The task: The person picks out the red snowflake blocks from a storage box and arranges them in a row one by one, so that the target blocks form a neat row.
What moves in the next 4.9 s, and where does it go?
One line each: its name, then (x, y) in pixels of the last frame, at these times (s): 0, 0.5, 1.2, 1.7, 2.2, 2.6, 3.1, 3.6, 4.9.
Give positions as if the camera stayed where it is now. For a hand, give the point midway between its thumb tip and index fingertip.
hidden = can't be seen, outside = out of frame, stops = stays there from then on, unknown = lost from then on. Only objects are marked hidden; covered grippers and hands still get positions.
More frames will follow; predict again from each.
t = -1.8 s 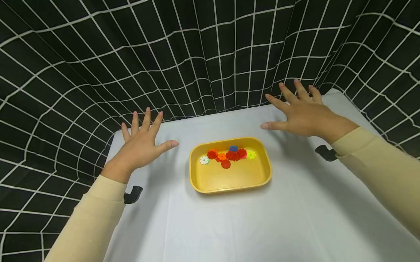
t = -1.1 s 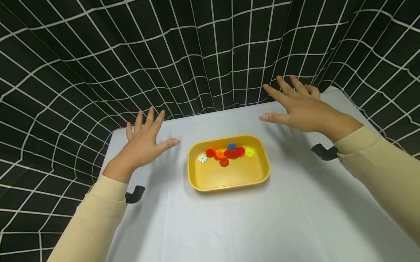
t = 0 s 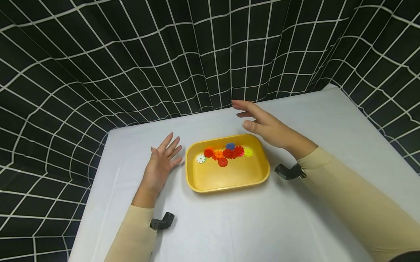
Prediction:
red snowflake block: hidden hidden hidden hidden hidden hidden (226, 149) (226, 143) (262, 130)
left hand: (169, 139) (185, 151) (194, 157) stops
right hand: (239, 112) (232, 120) (229, 134) (223, 150) (230, 152) (230, 151) (230, 148) (232, 141) (267, 127)

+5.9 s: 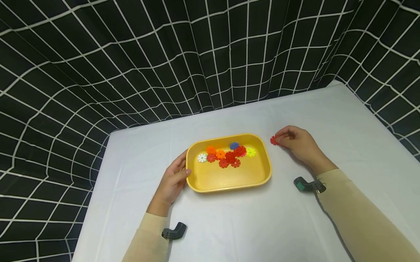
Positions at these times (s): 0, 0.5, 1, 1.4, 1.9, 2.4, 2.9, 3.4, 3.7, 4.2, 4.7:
right hand: (280, 137) (281, 136) (282, 133) (284, 128) (282, 124) (271, 129) (251, 141) (232, 138) (228, 139) (226, 147) (232, 156)

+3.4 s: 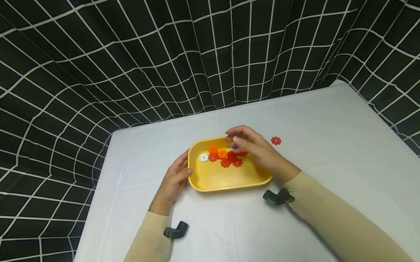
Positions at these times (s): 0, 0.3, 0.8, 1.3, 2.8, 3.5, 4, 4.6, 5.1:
red snowflake block: hidden hidden hidden hidden (235, 145) (235, 144) (238, 140) (259, 134) (281, 131)
right hand: (235, 137) (230, 139) (228, 146) (234, 156) (236, 144) (236, 142) (242, 138) (264, 130) (286, 126)

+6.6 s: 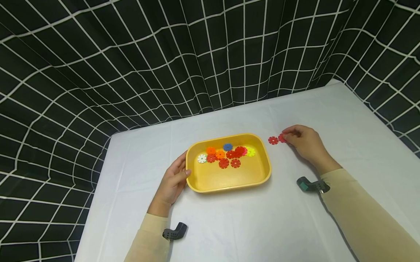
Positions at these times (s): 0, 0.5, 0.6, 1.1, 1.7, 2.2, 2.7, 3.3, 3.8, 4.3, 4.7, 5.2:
right hand: (288, 134) (287, 134) (287, 134) (288, 133) (290, 127) (287, 125) (280, 124) (270, 128) (249, 139) (233, 142) (234, 147) (236, 151)

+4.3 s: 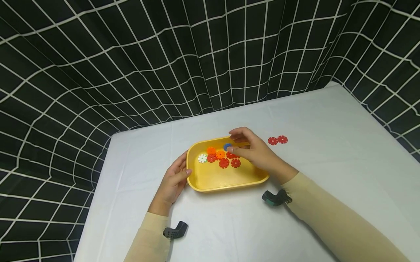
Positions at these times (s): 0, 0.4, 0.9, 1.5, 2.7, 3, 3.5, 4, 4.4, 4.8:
red snowflake block: hidden hidden hidden (231, 155) (229, 149) (232, 148) (245, 136) (263, 127) (276, 124) (290, 127)
right hand: (233, 141) (235, 146) (237, 151) (237, 155) (234, 148) (237, 145) (251, 134) (268, 124) (280, 122) (294, 123)

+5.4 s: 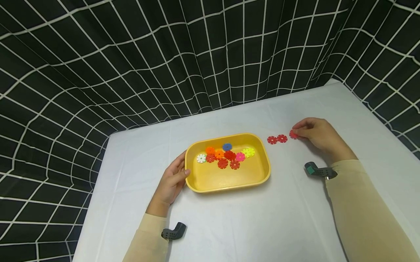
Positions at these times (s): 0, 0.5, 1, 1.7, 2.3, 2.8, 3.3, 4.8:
right hand: (298, 130) (296, 133) (297, 132) (299, 129) (298, 130) (297, 125) (286, 117) (237, 140)

